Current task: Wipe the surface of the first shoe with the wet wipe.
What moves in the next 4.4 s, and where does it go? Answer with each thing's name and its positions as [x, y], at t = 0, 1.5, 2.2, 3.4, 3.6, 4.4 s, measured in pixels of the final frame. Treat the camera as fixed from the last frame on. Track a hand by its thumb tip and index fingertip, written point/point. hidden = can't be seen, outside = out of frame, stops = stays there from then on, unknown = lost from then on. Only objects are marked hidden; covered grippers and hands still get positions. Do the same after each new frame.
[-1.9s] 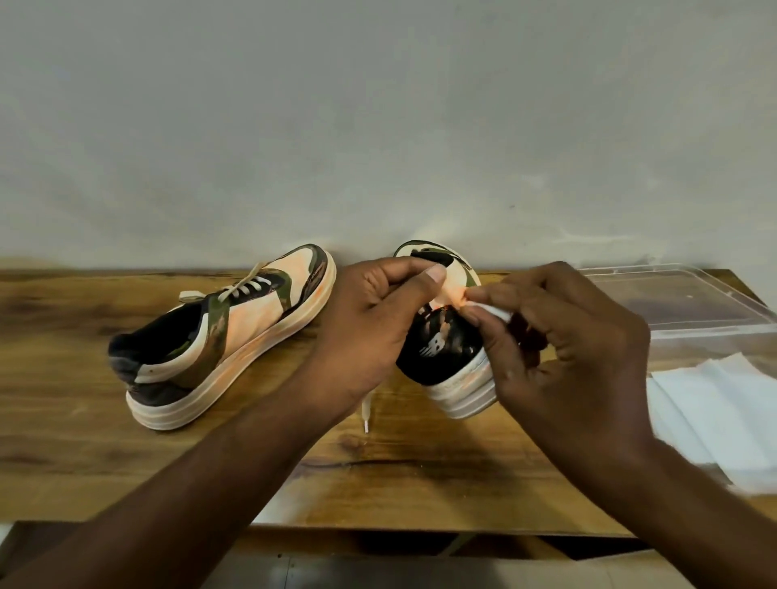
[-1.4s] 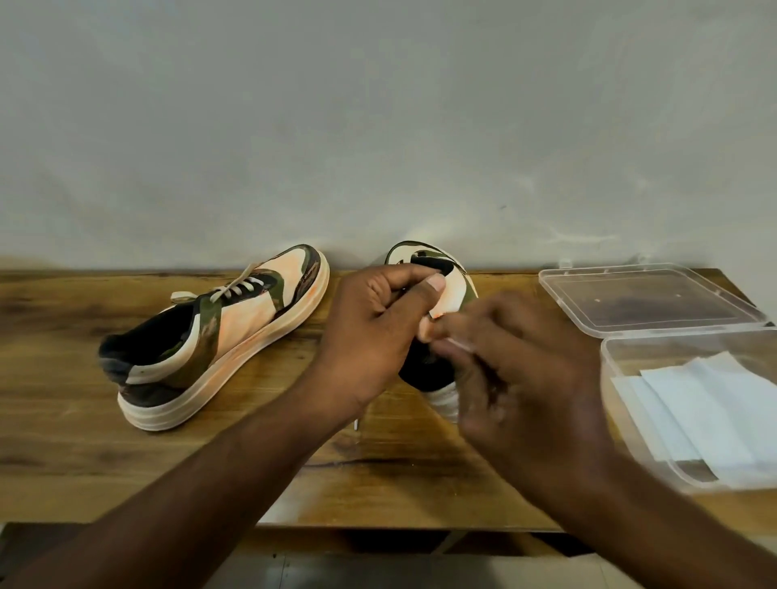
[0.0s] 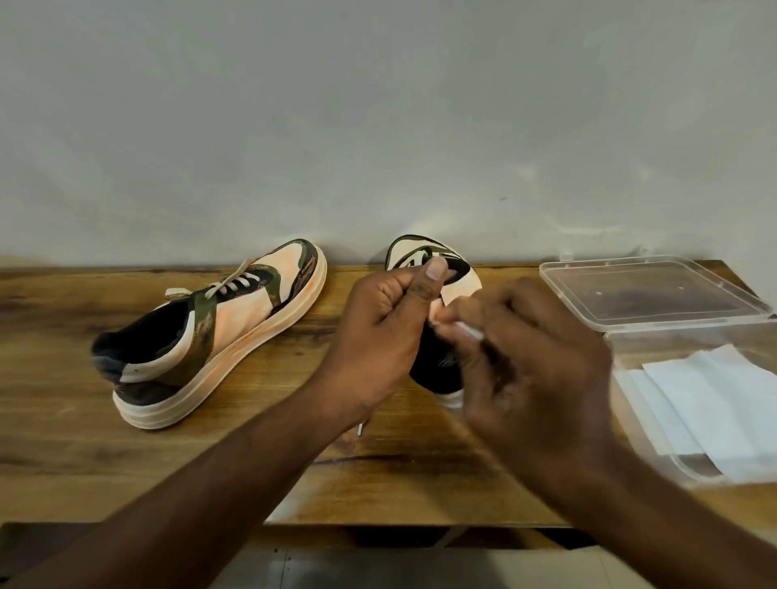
cream, green and black sneaker: [437, 313] [445, 325] [441, 305] [454, 331] [448, 308] [413, 321]
folded orange-stained wet wipe: [452, 321] [468, 300] [431, 354] [475, 288] [430, 336] [415, 335]
left hand: [435, 258]/[455, 297] [416, 251]/[475, 273] [402, 250]/[467, 273] [418, 259]/[479, 280] [403, 255]/[460, 278] [392, 300]/[402, 274]
right hand: [461, 321]/[455, 309] [484, 299]/[476, 289] [435, 340]/[428, 327] [489, 293]/[486, 278] [445, 332]/[439, 321] [429, 335]/[423, 318]

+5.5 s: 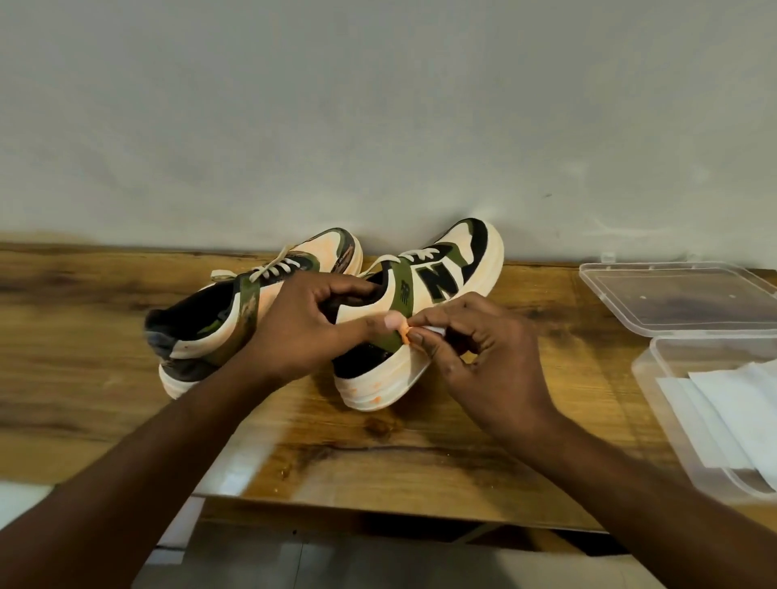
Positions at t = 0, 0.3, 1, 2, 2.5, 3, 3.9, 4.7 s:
cream, green and black sneaker: [419, 301] [412, 300] [433, 297] [437, 293] [437, 290] [438, 279] [438, 283] [438, 289]
folded orange-stained wet wipe: [414, 330] [433, 314] [439, 317] [445, 295] [443, 293] [403, 316] [411, 313] [427, 312]
left hand: [398, 317]/[393, 292] [389, 313]/[395, 296] [407, 301]/[407, 283] [412, 302]/[415, 282] [409, 299]/[414, 280] [419, 291]/[413, 309] [413, 286]/[413, 301] [411, 299]/[410, 295]
right hand: [420, 335]/[418, 311] [441, 317]/[436, 297] [448, 327]/[449, 301] [449, 307]/[450, 295] [449, 304]/[449, 292] [415, 313]/[419, 308] [421, 321]/[416, 300] [435, 324]/[439, 314]

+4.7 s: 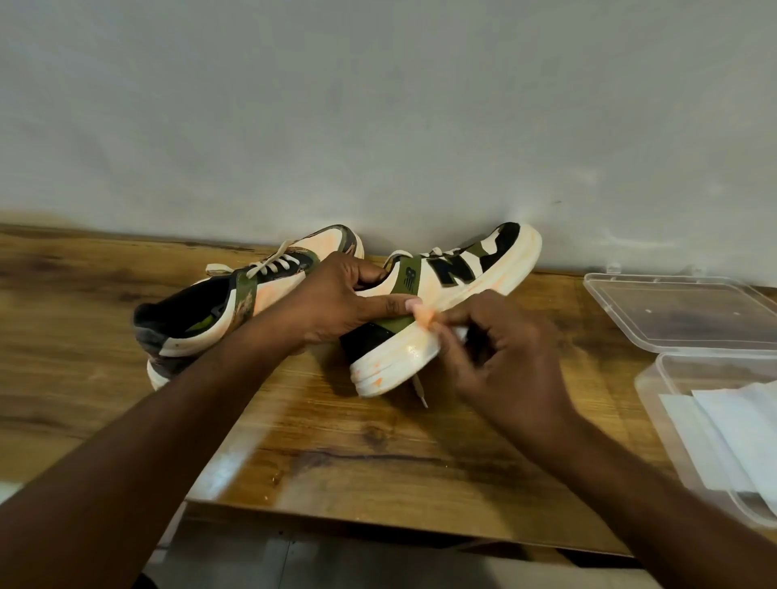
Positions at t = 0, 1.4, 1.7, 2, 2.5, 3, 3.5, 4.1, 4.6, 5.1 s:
cream, green and black sneaker: [442, 294] [430, 304] [433, 306] [433, 301] [431, 295] [421, 307] [423, 304] [430, 304] [425, 303] [419, 307]
folded orange-stained wet wipe: [430, 317] [424, 323] [494, 276] [433, 318] [434, 309] [461, 303] [500, 272] [508, 269] [512, 272] [520, 274]
left hand: [413, 303]/[413, 299] [397, 318]/[393, 311] [400, 318]/[402, 307] [400, 319]/[399, 310] [425, 290]/[388, 311] [413, 296]/[380, 301] [430, 327]/[387, 281] [435, 364]/[403, 278] [419, 365]/[402, 281] [399, 371]/[389, 293]
right hand: [438, 331]/[442, 320] [426, 342]/[431, 334] [500, 286]/[505, 285] [435, 337]/[439, 331] [442, 321]/[448, 313] [464, 319]/[469, 312] [510, 282]/[510, 272] [517, 282]/[516, 267] [521, 283]/[520, 273] [529, 285]/[529, 273]

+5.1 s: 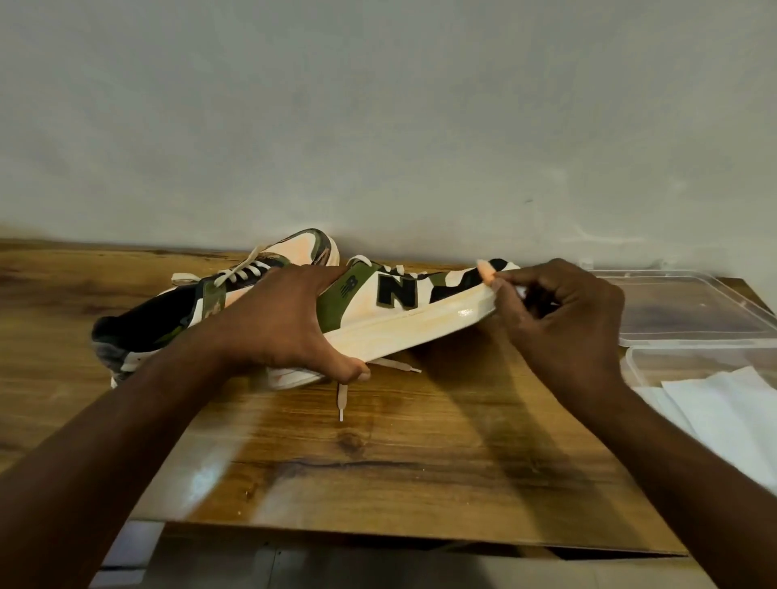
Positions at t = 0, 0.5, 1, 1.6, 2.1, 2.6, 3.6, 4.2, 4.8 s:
cream, green and black sneaker: [391, 311] [391, 310] [388, 310] [388, 311] [386, 311] [390, 313] [416, 306] [420, 306] [423, 309]
folded orange-stained wet wipe: [489, 274] [470, 273] [449, 283] [434, 294] [441, 289] [487, 269] [376, 360] [365, 376] [391, 360]
left hand: [371, 377]/[361, 297] [371, 373]/[356, 300] [368, 372]/[358, 296] [367, 374]/[357, 304] [369, 374]/[361, 300] [374, 380]/[363, 306] [377, 318]/[394, 305] [382, 320]/[398, 308] [385, 320]/[404, 309]
right hand: [498, 285]/[497, 274] [484, 284]/[483, 266] [463, 298]/[465, 275] [440, 315]/[439, 295] [445, 308]/[443, 296] [496, 279]/[493, 272] [387, 385]/[387, 377] [378, 405]/[378, 397] [406, 381]/[410, 372]

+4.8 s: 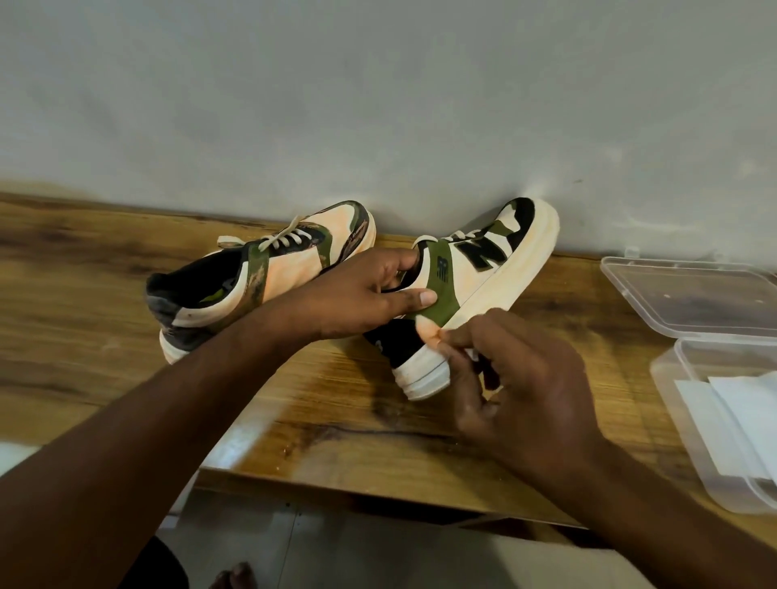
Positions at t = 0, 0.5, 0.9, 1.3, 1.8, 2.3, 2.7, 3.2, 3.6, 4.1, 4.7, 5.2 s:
cream, green and black sneaker: [464, 285] [460, 285] [470, 325] [475, 304] [469, 296] [487, 295] [485, 296] [484, 294] [483, 292] [483, 291] [500, 312] [437, 305]
folded orange-stained wet wipe: [431, 333] [392, 368] [576, 244] [586, 295] [610, 322] [601, 349] [554, 385] [579, 359] [590, 342] [564, 350] [574, 405] [451, 413]
left hand: [423, 294]/[443, 284] [424, 298]/[433, 284] [420, 328]/[421, 322] [381, 280]/[414, 269] [378, 249]/[403, 233] [483, 373]/[541, 280] [477, 374]/[534, 288] [488, 359]/[540, 284] [487, 354]/[536, 282] [478, 358]/[537, 294] [458, 349]/[540, 278] [486, 355]/[409, 266]
right hand: [445, 354]/[450, 346] [428, 388]/[416, 371] [594, 252]/[589, 250] [599, 286]/[589, 273] [624, 320]/[618, 322] [593, 372]/[604, 367] [550, 407]/[556, 399] [569, 379]/[572, 364] [585, 361]/[590, 351] [564, 374]/[561, 360] [574, 410]/[582, 400] [455, 424]/[460, 421]

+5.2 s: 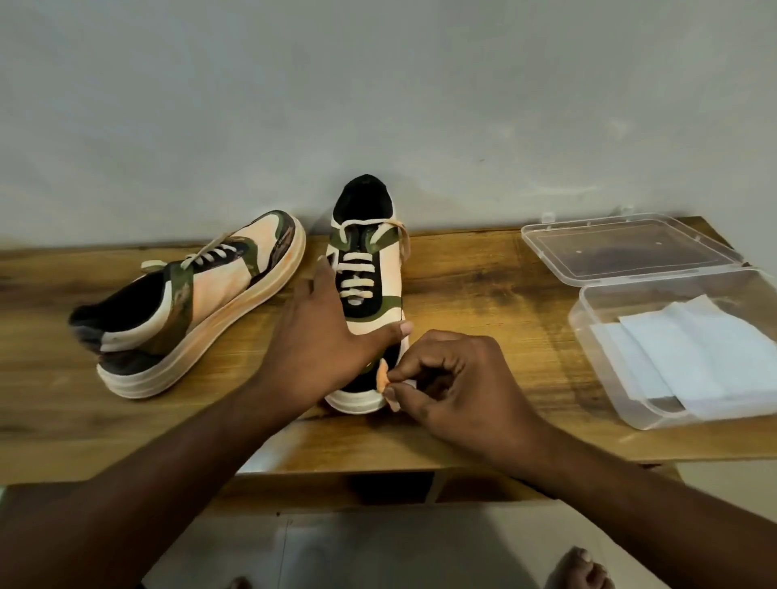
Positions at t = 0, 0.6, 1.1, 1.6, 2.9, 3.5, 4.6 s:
cream, green and black sneaker: [367, 289] [348, 268] [354, 259] [347, 255] [354, 249] [362, 247] [365, 247]
folded orange-stained wet wipe: [385, 381] [347, 325] [277, 349] [339, 290] [335, 278] [293, 312] [264, 340]
left hand: [412, 325]/[340, 259] [340, 289]/[325, 264] [351, 297]/[331, 261] [336, 286]/[335, 263] [339, 282]/[342, 264] [345, 285]/[341, 263] [348, 289]/[351, 269]
right hand: [391, 391]/[392, 387] [363, 331]/[360, 309] [292, 358]/[288, 340] [351, 291]/[349, 268] [337, 289]/[334, 270] [305, 319]/[299, 304] [283, 339]/[280, 329]

